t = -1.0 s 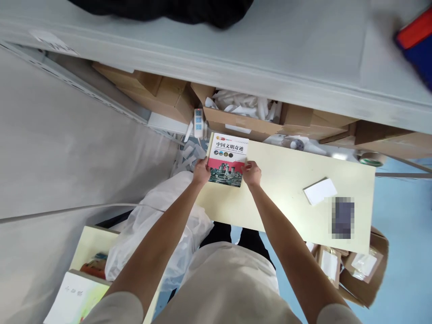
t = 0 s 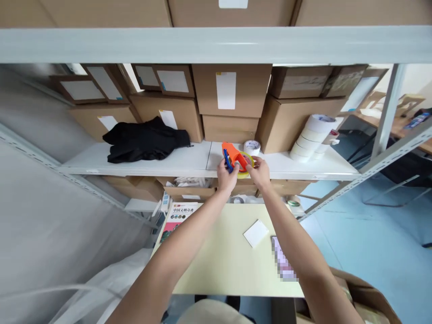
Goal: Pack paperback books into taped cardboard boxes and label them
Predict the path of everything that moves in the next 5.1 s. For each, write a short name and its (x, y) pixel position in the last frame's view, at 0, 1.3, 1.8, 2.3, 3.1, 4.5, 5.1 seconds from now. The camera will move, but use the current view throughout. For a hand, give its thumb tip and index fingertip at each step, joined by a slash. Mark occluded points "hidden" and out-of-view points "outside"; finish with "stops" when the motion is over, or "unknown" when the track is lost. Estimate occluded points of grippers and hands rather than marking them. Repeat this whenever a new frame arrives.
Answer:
pink and white paperback book: (178, 219) (178, 219) (178, 219) (178, 219) (178, 219) (178, 219) (189, 217)
orange and blue tape dispenser: (236, 159) (246, 255) stops
translucent white foam wrap sheet: hidden hidden hidden (141, 313) (179, 277) (205, 278) (204, 283)
left hand: (237, 164)/(229, 156) (240, 267)/(233, 252) (163, 302)/(162, 291) outside outside/(104, 320) (188, 250)/(181, 237) (174, 236)/(177, 229)
right hand: (246, 161)/(250, 157) (256, 265)/(262, 250) (202, 268)/(195, 266) outside (130, 289)/(139, 283) (201, 253)/(205, 235) (198, 230)/(200, 223)

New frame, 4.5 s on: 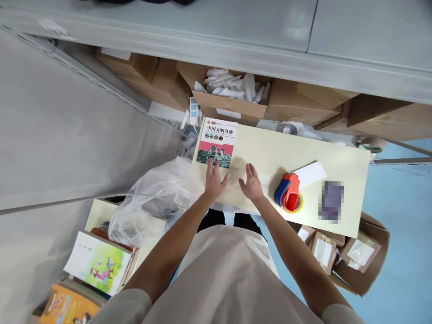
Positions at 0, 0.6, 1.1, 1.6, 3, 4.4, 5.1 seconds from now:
pink and white paperback book: (217, 143) (230, 141) (248, 189) (247, 188) (239, 174) (258, 180) (230, 172)
translucent white foam wrap sheet: (233, 188) (232, 191) (232, 191) (237, 190) (235, 176) (255, 181) (231, 176)
left hand: (228, 175)/(219, 160) (211, 158)/(213, 151) (228, 201)/(230, 195) (235, 204)/(238, 190) (228, 180)/(229, 172) (247, 184)/(251, 177) (215, 173)/(216, 173)
right hand: (240, 180)/(246, 164) (242, 160)/(243, 151) (260, 206)/(261, 198) unknown

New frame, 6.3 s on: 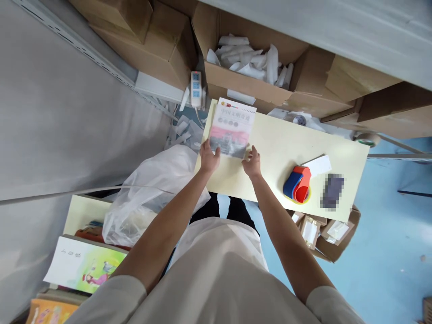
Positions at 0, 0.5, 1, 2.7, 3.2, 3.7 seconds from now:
left hand: (219, 147)/(210, 139) (228, 179)/(221, 166) (176, 292)/(166, 292) outside outside outside

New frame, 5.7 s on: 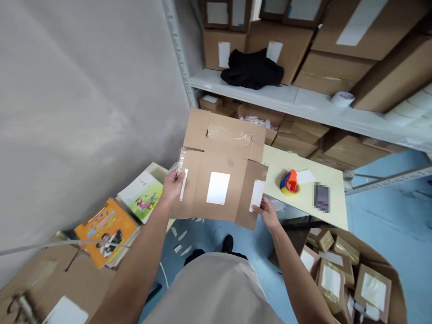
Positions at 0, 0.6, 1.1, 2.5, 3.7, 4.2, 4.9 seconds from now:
brown cardboard box with white labels: (221, 169) (261, 121) (263, 133) (259, 141) (264, 147) (261, 148) (256, 149)
left hand: (186, 172)/(185, 174) (243, 119)/(240, 122) (256, 131)/(257, 135) (228, 131)/(218, 127) (240, 147)/(240, 140) (237, 149)/(237, 136) (239, 158)/(233, 155)
right hand: (253, 204)/(254, 198) (311, 147)/(323, 135) (295, 126)/(290, 125) (292, 152)/(293, 150) (297, 165)/(309, 156) (279, 178)/(287, 163) (279, 161)/(279, 163)

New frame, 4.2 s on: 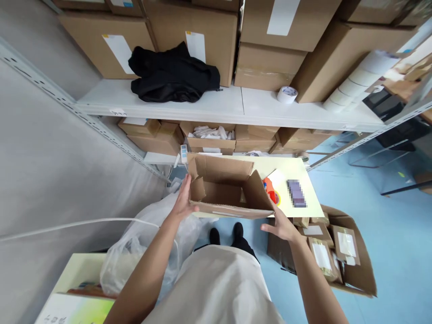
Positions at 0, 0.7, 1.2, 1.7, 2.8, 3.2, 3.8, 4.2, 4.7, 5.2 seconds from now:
brown cardboard box with white labels: (228, 188) (222, 186) (218, 193) (220, 189) (224, 193) (223, 195) (235, 178) (233, 180) (235, 179) (237, 179)
left hand: (199, 209)/(191, 176) (206, 208)/(196, 206) (201, 220)/(201, 189) (198, 210)/(198, 191) (201, 202)/(195, 181) (192, 187)/(191, 179) (203, 172)/(200, 163) (207, 177)/(202, 168) (237, 186)/(238, 174) (241, 198)/(237, 173)
right hand: (265, 229)/(263, 193) (255, 194)/(254, 195) (260, 244)/(248, 206) (247, 206)/(247, 201) (252, 186)/(248, 184) (250, 193)/(247, 188) (262, 172)/(258, 168) (255, 180)/(252, 173) (264, 182)/(261, 176) (264, 198)/(268, 196)

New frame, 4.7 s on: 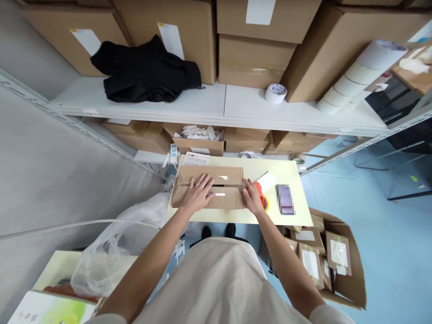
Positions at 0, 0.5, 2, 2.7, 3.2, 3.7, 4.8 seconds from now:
orange and blue tape dispenser: (261, 195) (257, 195) (241, 178) (244, 182) (235, 182) (234, 182) (262, 187)
brown cardboard box with white labels: (211, 187) (214, 186) (199, 188) (199, 188) (206, 188) (207, 186) (219, 184)
left hand: (215, 193)/(217, 180) (218, 206)/(217, 179) (221, 170)/(222, 175) (180, 175)/(180, 177) (180, 182)/(176, 176) (180, 171)/(182, 170) (217, 207)/(214, 174)
right hand: (245, 190)/(244, 182) (249, 205)/(254, 202) (245, 168)/(251, 178) (243, 172)/(252, 182) (235, 174)/(245, 183) (233, 174)/(245, 183) (266, 178)/(273, 186)

